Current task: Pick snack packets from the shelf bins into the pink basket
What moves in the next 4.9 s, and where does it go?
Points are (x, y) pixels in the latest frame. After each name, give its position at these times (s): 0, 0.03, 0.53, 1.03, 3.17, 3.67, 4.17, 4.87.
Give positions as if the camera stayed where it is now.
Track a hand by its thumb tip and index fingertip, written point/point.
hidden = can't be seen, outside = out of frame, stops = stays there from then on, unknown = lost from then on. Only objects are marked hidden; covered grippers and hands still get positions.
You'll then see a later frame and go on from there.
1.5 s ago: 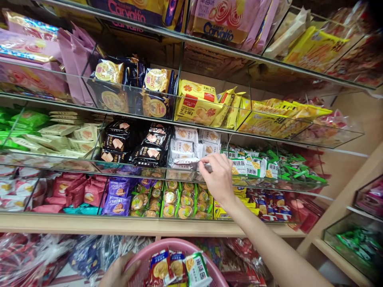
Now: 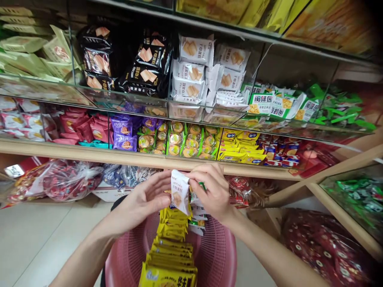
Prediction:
white wafer packet: (180, 192) (178, 194) (139, 214) (152, 225) hidden (136, 229) (136, 229) hidden
white wafer packet: (196, 49) (196, 49) (196, 49) (196, 49) (192, 45) (224, 54) (150, 201) (145, 226)
left hand: (173, 196)/(175, 173) (175, 199)/(176, 174) (141, 210)/(142, 199) (149, 219)/(154, 200) unknown
right hand: (192, 178)/(185, 177) (190, 180)/(183, 179) (190, 187)/(184, 178) (212, 190)/(209, 182) (209, 42)/(208, 50) (245, 52)/(245, 61) (159, 185)/(161, 191) (148, 211)/(151, 214)

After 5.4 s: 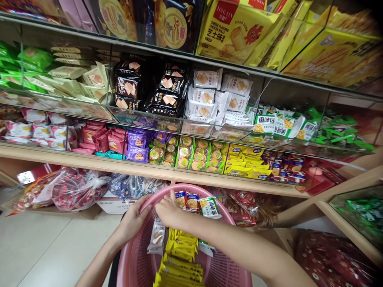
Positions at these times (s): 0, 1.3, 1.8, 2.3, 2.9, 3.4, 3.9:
white wafer packet: (208, 78) (208, 78) (205, 77) (208, 75) (223, 76) (175, 198) (156, 230)
right hand: (162, 218)/(158, 214) (222, 81)/(222, 84) (216, 82)/(218, 82) (222, 79)/(224, 79) (239, 80)/(238, 81) (190, 188)/(190, 192) (164, 218)/(166, 222)

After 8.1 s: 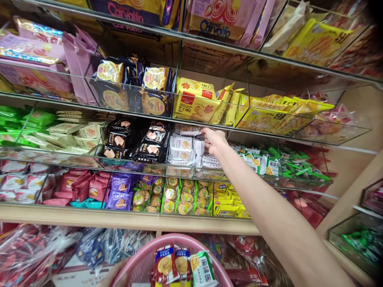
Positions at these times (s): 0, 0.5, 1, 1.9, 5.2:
white wafer packet: (189, 129) (199, 133) (205, 132) outside hidden
right hand: (200, 130)/(207, 130) (206, 132)/(210, 134) (214, 134)/(215, 134) outside (213, 137)/(210, 133)

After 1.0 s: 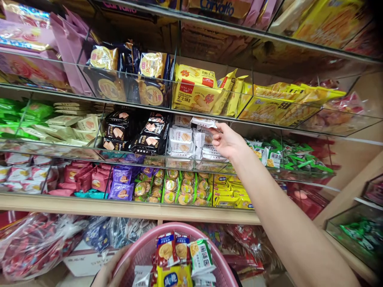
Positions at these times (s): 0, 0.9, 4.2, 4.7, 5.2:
white wafer packet: (204, 123) outside hidden hidden (132, 286)
right hand: (214, 125)/(215, 125) (145, 275)/(143, 278) (213, 129)/(210, 125) (211, 131)/(207, 123) (219, 131)/(216, 124)

